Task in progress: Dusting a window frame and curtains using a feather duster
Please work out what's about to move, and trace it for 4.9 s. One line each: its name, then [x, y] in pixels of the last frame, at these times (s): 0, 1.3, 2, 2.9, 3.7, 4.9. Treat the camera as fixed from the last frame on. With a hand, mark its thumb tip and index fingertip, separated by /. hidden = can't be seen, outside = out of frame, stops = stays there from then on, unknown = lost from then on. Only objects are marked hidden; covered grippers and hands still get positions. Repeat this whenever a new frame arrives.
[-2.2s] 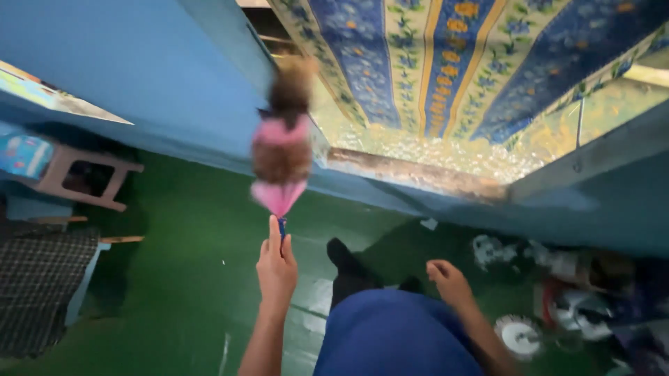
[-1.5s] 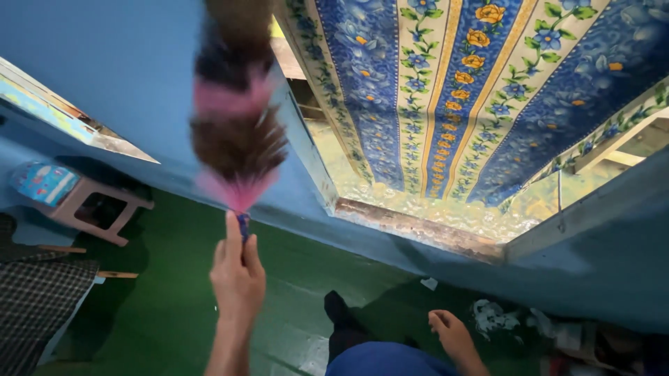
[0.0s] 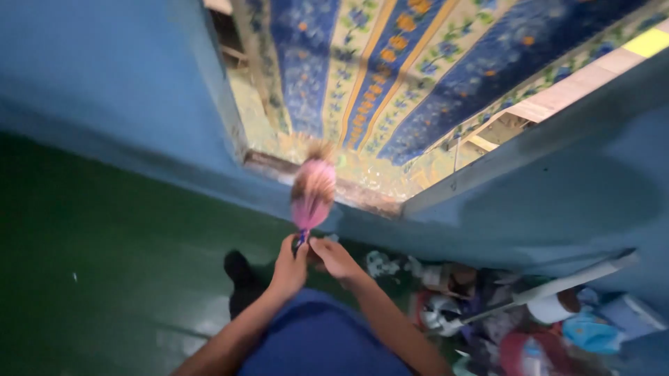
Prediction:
pink and brown feather duster: [314, 190] [265, 132] [383, 153] [379, 163] [411, 148] [318, 99]
left hand: [305, 240]/[297, 232] [208, 281]/[213, 273] [261, 269]/[261, 261] [299, 237]/[300, 231] [299, 234]/[302, 231] [279, 243]/[282, 239]
right hand: [309, 238]/[304, 248] [308, 133]/[320, 135] [402, 161]/[405, 166] [411, 205]/[414, 209] [429, 213]/[425, 229] [368, 158]/[374, 171]

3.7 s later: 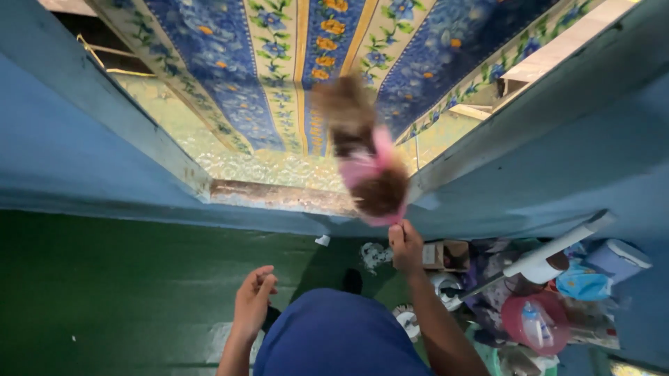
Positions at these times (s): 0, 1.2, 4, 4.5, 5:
pink and brown feather duster: [366, 162] [257, 135] outside hidden outside
left hand: [270, 278]/[273, 270] [251, 292]/[254, 284] unknown
right hand: [396, 226]/[396, 242] [323, 185]/[333, 195] outside outside outside/[250, 33]

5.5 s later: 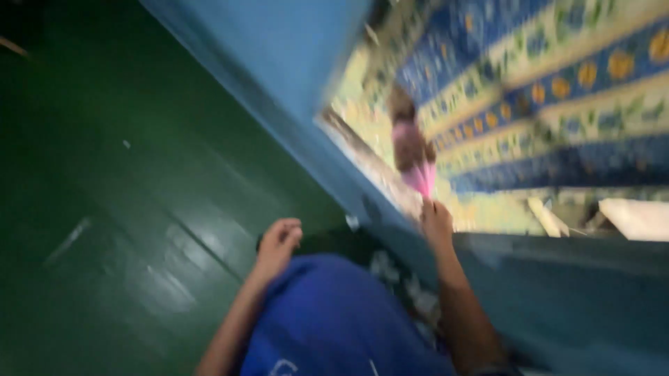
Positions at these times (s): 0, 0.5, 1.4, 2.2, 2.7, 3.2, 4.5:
pink and brown feather duster: [411, 144] [416, 200] [359, 169] [187, 155] [182, 139] [202, 213] [370, 300]
left hand: [299, 231]/[299, 224] [345, 245]/[343, 237] [310, 265]/[310, 257] [151, 230]/[157, 224] [116, 213]/[122, 208] outside/[164, 375] outside
right hand: [425, 196]/[424, 215] [417, 252]/[416, 257] [374, 223]/[375, 227] [223, 201]/[232, 204] [206, 174]/[215, 179] [250, 283]/[252, 285] [378, 359]/[373, 350]

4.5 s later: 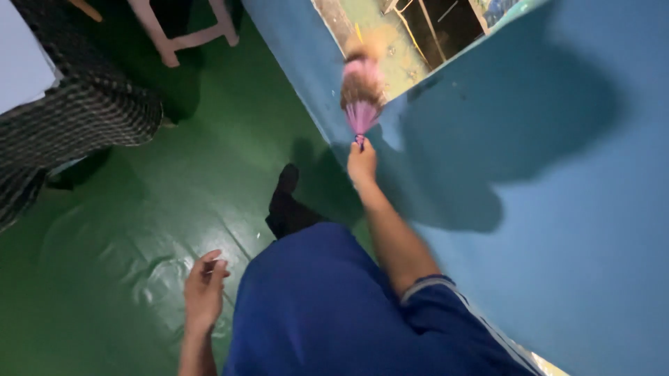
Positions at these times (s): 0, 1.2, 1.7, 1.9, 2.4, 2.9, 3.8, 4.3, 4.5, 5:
pink and brown feather duster: [362, 89] outside outside [365, 25] [450, 37] [509, 12] hidden hidden outside outside
left hand: [221, 262]/[220, 253] [236, 24]/[239, 28] outside outside [251, 0]/[258, 4] [310, 19]/[317, 24] unknown
right hand: [356, 144]/[354, 142] [322, 3]/[319, 9] [314, 8]/[309, 13] [340, 52]/[327, 61] [374, 81]/[364, 80] [418, 57]/[404, 53] outside outside outside [387, 27]/[370, 40]

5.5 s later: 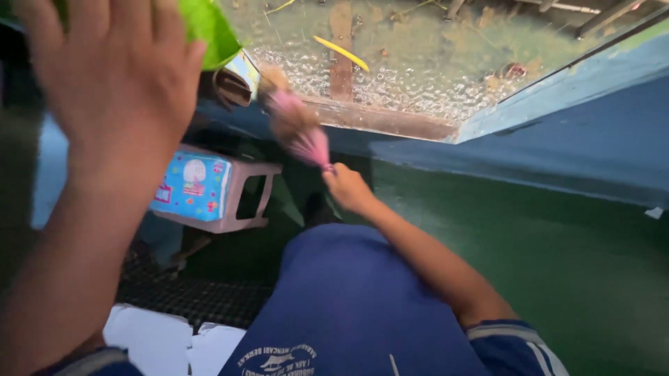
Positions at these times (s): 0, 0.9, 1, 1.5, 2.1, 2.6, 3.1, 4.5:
pink and brown feather duster: [294, 120] [207, 10] [199, 5] outside hidden hidden hidden [305, 114]
bright green tote bag: outside outside outside outside outside outside outside [204, 54]
right hand: [327, 173]/[333, 180] [269, 156]/[277, 154] [265, 154]/[271, 151] [208, 44]/[227, 43] outside unknown

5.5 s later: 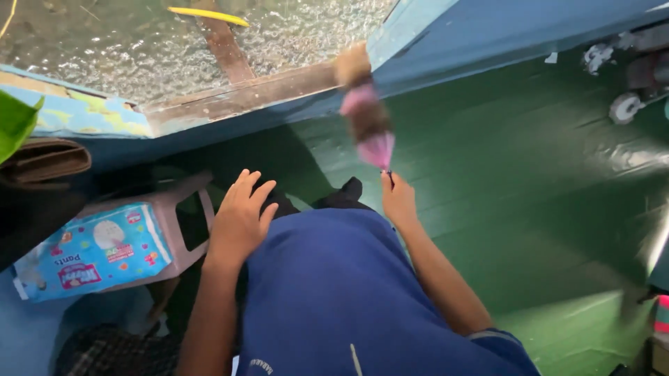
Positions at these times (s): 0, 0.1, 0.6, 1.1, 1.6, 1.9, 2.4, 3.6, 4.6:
pink and brown feather duster: [365, 110] [363, 115] [358, 104] [344, 107] [245, 124] [194, 142] [212, 129] [386, 85] outside
left hand: [275, 205]/[272, 184] [279, 204]/[276, 182] [293, 199]/[294, 177] [291, 202]/[290, 180] [255, 214]/[249, 191] [223, 234]/[215, 214] [227, 225]/[219, 205] [281, 196]/[279, 173] [276, 179]/[275, 158]
right hand: [382, 174]/[383, 182] [381, 177]/[383, 188] [379, 169]/[378, 183] [374, 171]/[371, 188] [301, 170]/[305, 172] [257, 179]/[267, 179] [274, 178]/[285, 180] [389, 165]/[382, 182] [527, 100]/[482, 98]

